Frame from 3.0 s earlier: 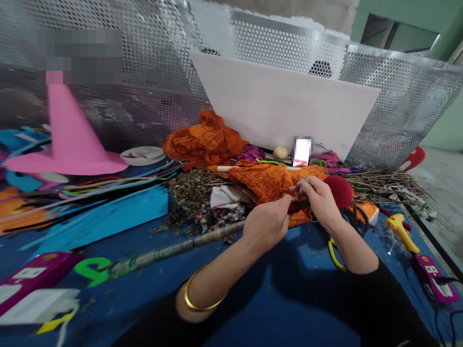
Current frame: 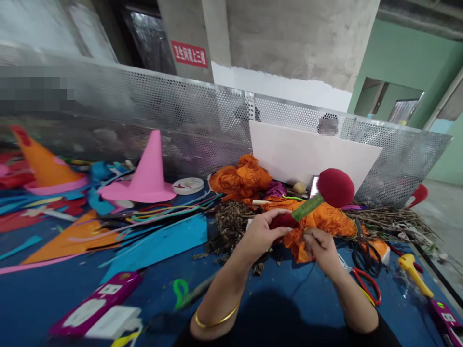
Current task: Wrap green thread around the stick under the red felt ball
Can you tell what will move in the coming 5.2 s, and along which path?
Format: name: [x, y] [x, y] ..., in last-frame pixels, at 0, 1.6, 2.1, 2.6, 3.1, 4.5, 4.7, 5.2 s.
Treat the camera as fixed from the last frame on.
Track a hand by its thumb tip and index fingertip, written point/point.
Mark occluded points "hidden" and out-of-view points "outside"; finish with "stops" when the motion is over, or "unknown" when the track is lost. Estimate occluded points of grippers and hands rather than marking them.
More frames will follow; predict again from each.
long stick with red felt ball and green loop: [253, 241] [271, 251] [278, 248] [276, 247] [278, 248] [263, 255] [264, 254] [261, 248]
small ball of thin thread: [309, 237] [323, 231] [340, 230] [336, 238] [331, 239] [323, 219] [323, 219] [362, 220]
left hand: [294, 230]/[294, 215] [308, 247]/[304, 252] [311, 243]/[309, 237] [310, 244]/[309, 239] [313, 251]/[309, 249] [303, 249]/[307, 236] [303, 248]/[311, 236] [300, 239]/[303, 230]
right hand: [303, 235]/[300, 245] [325, 236]/[319, 246] [345, 233]/[338, 248] [342, 249]/[339, 267] [333, 243]/[330, 261] [319, 222]/[315, 232] [318, 223]/[316, 233] [362, 213]/[359, 222]

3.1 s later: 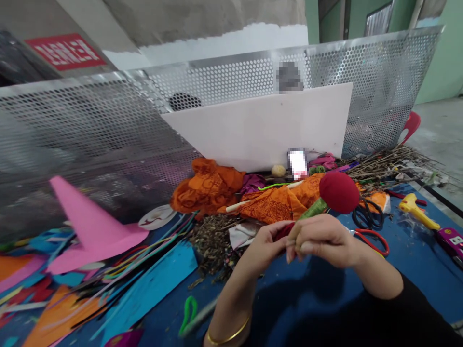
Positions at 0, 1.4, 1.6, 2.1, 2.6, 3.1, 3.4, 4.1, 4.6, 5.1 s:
long stick with red felt ball and green loop: [255, 257] [247, 266] [245, 266] [239, 261] [247, 264] [246, 256] [251, 256] [253, 254] [248, 264] [245, 270]
small ball of thin thread: [300, 241] [301, 202] [301, 202] [345, 189] [322, 204] [301, 219] [303, 222] [302, 230] [296, 216] [299, 211]
left hand: [299, 242]/[297, 238] [293, 238]/[296, 221] [293, 237]/[299, 220] [284, 231]/[287, 218] [283, 241]/[285, 224] [270, 230]/[277, 217] [282, 228]/[288, 216] [292, 224]/[292, 212] [293, 231]/[298, 220] [293, 237]/[300, 233]
right hand: [300, 250]/[306, 269] [297, 208]/[296, 220] [297, 209]/[298, 221] [342, 181]/[342, 191] [334, 184]/[332, 184] [289, 220]/[291, 233] [312, 213]/[309, 231] [299, 218]/[303, 238] [298, 213]/[294, 230] [295, 205]/[289, 215]

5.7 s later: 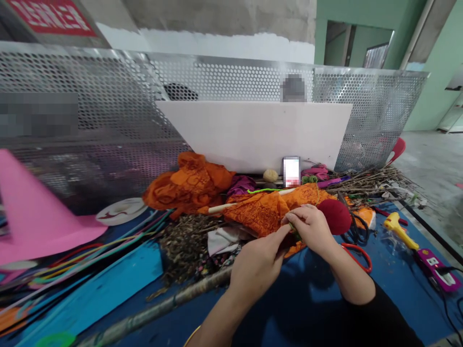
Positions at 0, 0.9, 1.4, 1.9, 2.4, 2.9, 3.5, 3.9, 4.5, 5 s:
long stick with red felt ball and green loop: [228, 276] [218, 267] [226, 267] [228, 264] [227, 273] [226, 268] [223, 267] [220, 268] [225, 266] [230, 263]
small ball of thin thread: [295, 218] [344, 196] [326, 205] [301, 216] [298, 228] [297, 231] [296, 215] [294, 217] [291, 219] [294, 216]
left hand: [282, 245]/[292, 232] [269, 240]/[279, 225] [274, 246]/[275, 228] [269, 234]/[270, 216] [278, 234]/[282, 223] [273, 232]/[279, 221] [272, 235]/[282, 224] [277, 234]/[284, 232] [277, 238]/[285, 236] [285, 240]/[297, 230]
right hand: [287, 214]/[283, 227] [341, 188]/[339, 192] [311, 195]/[310, 198] [303, 222]/[298, 235] [300, 220]/[307, 240] [299, 223]/[305, 242] [300, 217]/[290, 227] [295, 220]/[285, 229] [289, 220]/[280, 224] [292, 212]/[285, 218]

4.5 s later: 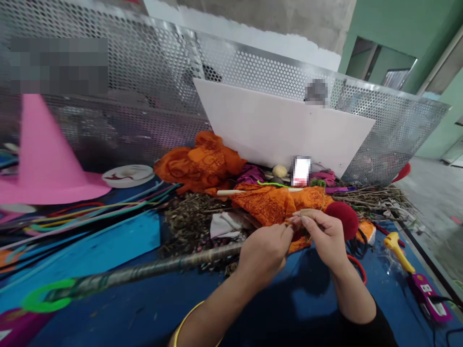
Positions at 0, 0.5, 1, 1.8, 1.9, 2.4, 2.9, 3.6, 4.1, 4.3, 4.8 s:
long stick with red felt ball and green loop: [231, 252] [236, 249] [230, 245] [239, 250] [241, 247] [245, 247] [253, 247] [255, 248] [252, 249] [245, 246] [237, 252]
small ball of thin thread: [303, 218] [305, 216] [327, 208] [312, 216] [310, 216] [301, 221] [312, 226] [300, 220] [296, 226] [299, 218] [308, 231]
left hand: [284, 234]/[292, 234] [291, 238]/[304, 230] [289, 233]/[297, 226] [292, 246]/[294, 229] [292, 239]/[292, 223] [280, 230]/[284, 214] [286, 231]/[285, 227] [283, 223]/[280, 224] [287, 225]/[276, 225] [281, 226]/[275, 220] [284, 230]/[282, 223]
right hand: [301, 218]/[292, 221] [304, 212]/[295, 216] [322, 211]/[325, 224] [332, 201]/[332, 199] [325, 201]/[323, 198] [295, 223]/[293, 236] [320, 216]/[316, 235] [294, 218]/[297, 214] [274, 234]/[288, 219] [295, 218]/[295, 212] [308, 215]/[300, 227]

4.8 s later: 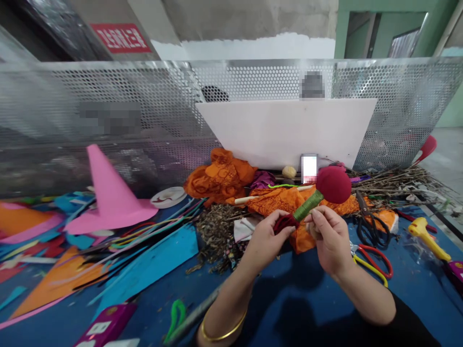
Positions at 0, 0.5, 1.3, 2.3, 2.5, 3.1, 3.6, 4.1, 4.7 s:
long stick with red felt ball and green loop: [255, 252] [255, 251] [255, 250] [258, 248] [257, 251] [271, 262] [262, 267] [264, 264] [264, 255]
small ball of thin thread: [315, 227] [314, 222] [309, 215] [306, 222] [307, 222] [306, 218] [296, 219] [302, 215] [317, 226]
right hand: [313, 211]/[307, 223] [317, 218]/[309, 227] [303, 225]/[298, 215] [299, 224]/[306, 237] [299, 222]/[302, 231] [288, 226]/[286, 217] [272, 232]/[274, 222] [303, 221]/[315, 235] [311, 226]/[325, 240]

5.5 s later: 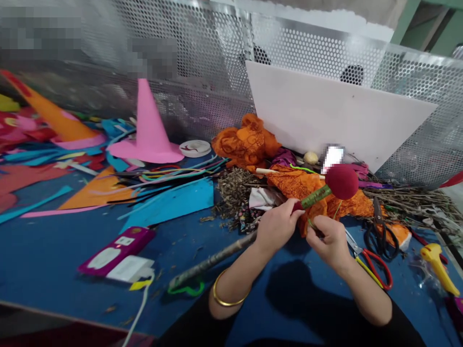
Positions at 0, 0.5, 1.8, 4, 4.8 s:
long stick with red felt ball and green loop: [255, 236] [257, 235] [263, 234] [273, 222] [273, 218]
small ball of thin thread: [312, 226] [317, 218] [319, 215] [351, 209] [341, 217]
left hand: [299, 209]/[298, 205] [302, 229]/[305, 228] [307, 233]/[312, 223] [318, 214]/[323, 205] [319, 210]/[324, 204]
right hand: [312, 227]/[321, 239] [318, 218]/[319, 227] [317, 217]/[317, 221] [342, 199]/[332, 199] [351, 214]/[342, 232]

